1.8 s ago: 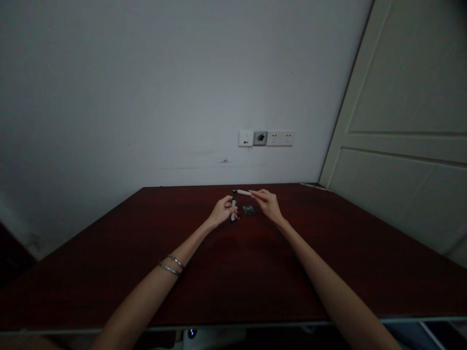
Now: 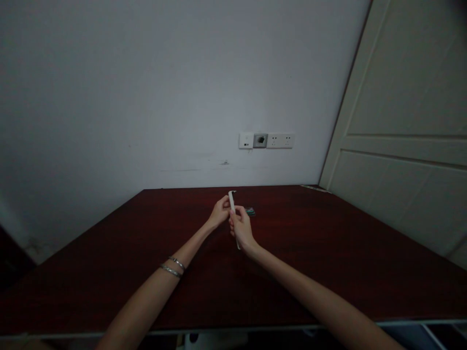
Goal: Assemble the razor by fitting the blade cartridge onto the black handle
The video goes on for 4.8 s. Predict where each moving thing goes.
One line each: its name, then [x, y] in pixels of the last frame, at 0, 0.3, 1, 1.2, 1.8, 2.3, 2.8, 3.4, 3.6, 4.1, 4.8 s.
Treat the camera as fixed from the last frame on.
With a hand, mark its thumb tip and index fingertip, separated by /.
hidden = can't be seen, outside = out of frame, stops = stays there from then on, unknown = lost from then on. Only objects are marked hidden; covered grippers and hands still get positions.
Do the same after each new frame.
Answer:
black and silver razor handle: [234, 197] [233, 197] [232, 206] [234, 207] [234, 202] [235, 205] [234, 205] stops
white toothbrush: [234, 218] [233, 218] [255, 194] [250, 194] [258, 197] [254, 197] [251, 197] [256, 199] [250, 211] [244, 214] [242, 207]
right hand: [231, 206]/[233, 208] [229, 208]/[230, 210] [250, 195]/[250, 198] [247, 195]/[247, 198] [255, 197]/[254, 200] [253, 198]/[253, 202] [251, 198]/[250, 202] [253, 197]/[252, 201] [247, 198]/[245, 206] [242, 198]/[241, 208] [240, 201]/[239, 210]

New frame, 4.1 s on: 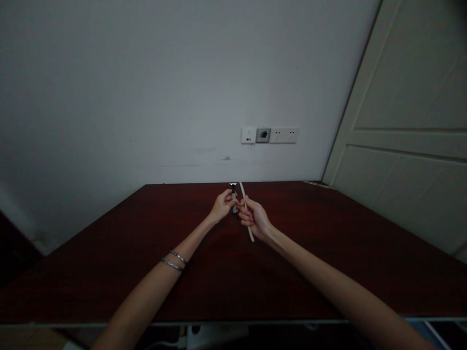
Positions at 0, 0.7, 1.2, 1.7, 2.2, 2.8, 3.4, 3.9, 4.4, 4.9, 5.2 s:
white toothbrush: [247, 210] [244, 202] [247, 195] [250, 190] [252, 195] [256, 194] [250, 205] [245, 212] [251, 212] [254, 225] [255, 227]
right hand: [245, 194]/[243, 204] [242, 197]/[241, 206] [243, 193]/[243, 196] [247, 190]/[246, 192] [250, 195]/[249, 198] [253, 195]/[252, 198] [245, 200]/[246, 205] [241, 202]/[241, 208] [247, 210]/[245, 213] [251, 225]/[244, 222] [252, 228]/[242, 225]

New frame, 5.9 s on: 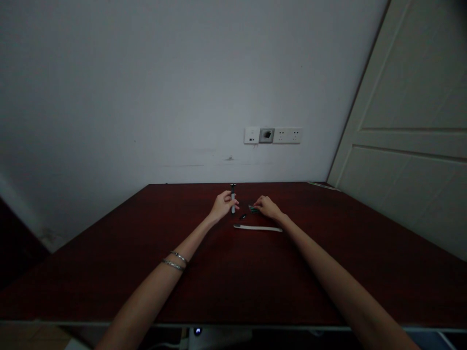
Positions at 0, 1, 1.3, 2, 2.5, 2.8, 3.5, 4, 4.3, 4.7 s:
green-edged blade cartridge: [252, 206] [245, 200] [241, 202] [242, 192] [245, 188] [244, 187] stops
left hand: [238, 201]/[235, 196] [240, 200]/[237, 195] [241, 200]/[237, 196] [238, 195]/[233, 192] [242, 204]/[241, 200] [245, 208]/[241, 203] [246, 208]/[240, 205] [247, 206]/[240, 209] [246, 204]/[241, 209] [245, 203]/[242, 205]
right hand: [255, 206]/[253, 207] [248, 199]/[246, 201] [245, 200]/[242, 202] [248, 193]/[244, 193] [250, 187]/[248, 188] [249, 188]/[247, 188] [248, 188]/[245, 189] stops

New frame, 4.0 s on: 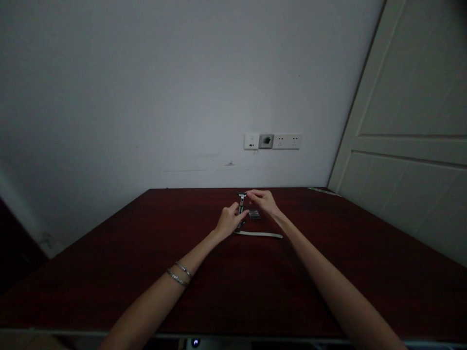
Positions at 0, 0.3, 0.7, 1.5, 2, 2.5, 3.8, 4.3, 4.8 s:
black and silver razor handle: [241, 207] [241, 206] [240, 205] [235, 207] [234, 212] [233, 214] [234, 203] stops
green-edged blade cartridge: [243, 193] [242, 194] [241, 192] [230, 190] [230, 203] [230, 207] hidden hidden [230, 208]
dark blade cartridge: [244, 223] [244, 223] [244, 223] hidden hidden hidden [248, 213] [256, 209] [255, 211]
left hand: [248, 212]/[241, 215] [246, 210]/[242, 214] [245, 209]/[243, 210] [236, 199]/[239, 199] [225, 199]/[222, 208] [232, 199]/[229, 207] [245, 218]/[247, 220] [250, 217]/[250, 209] [255, 219]/[254, 208]
right hand: [248, 194]/[244, 196] [246, 194]/[244, 196] [246, 194]/[243, 194] [236, 217]/[240, 222] [232, 219]/[236, 221] [231, 225]/[236, 223] [251, 217]/[250, 218] [258, 210]/[256, 211] [260, 213]/[255, 215]

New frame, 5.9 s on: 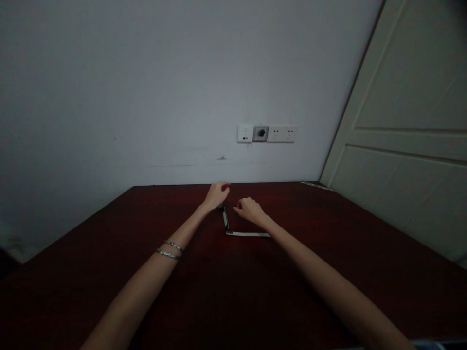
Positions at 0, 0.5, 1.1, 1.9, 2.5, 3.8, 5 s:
black and silver razor handle: [225, 218] [225, 212] [328, 202] [345, 215] stops
clear cartridge case: [248, 212] [248, 212] [248, 212] [249, 210] [249, 211] [331, 218] [330, 220]
green-edged blade cartridge: [221, 206] [221, 206] [313, 193] [330, 204] stops
left hand: [228, 190]/[232, 185] [224, 186]/[227, 183] [239, 215]/[243, 201] [242, 215]/[245, 201] [247, 216]/[248, 202] [336, 227]/[328, 205] [223, 192]/[224, 192]
right hand: [235, 209]/[239, 210] [226, 217]/[229, 215] [327, 206]/[330, 211] [343, 218]/[348, 220] [343, 216]/[351, 220] [358, 209]/[356, 212] [265, 234]/[264, 234]

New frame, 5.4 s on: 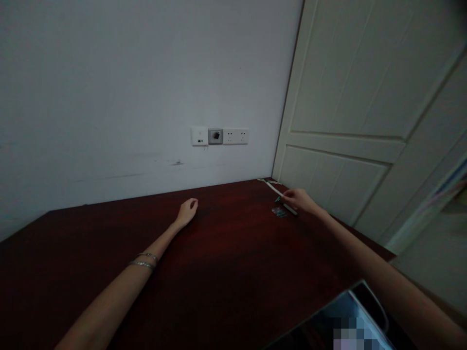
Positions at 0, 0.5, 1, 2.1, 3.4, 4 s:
white toothbrush: [283, 196] [298, 207] hidden [300, 212] stops
left hand: [196, 202]/[199, 201] [198, 202]/[200, 202] [196, 204]/[198, 203] [165, 224]/[166, 217] [170, 229]/[172, 223] [170, 228]/[170, 221]
right hand: [282, 198]/[281, 201] [298, 208]/[299, 212] unknown

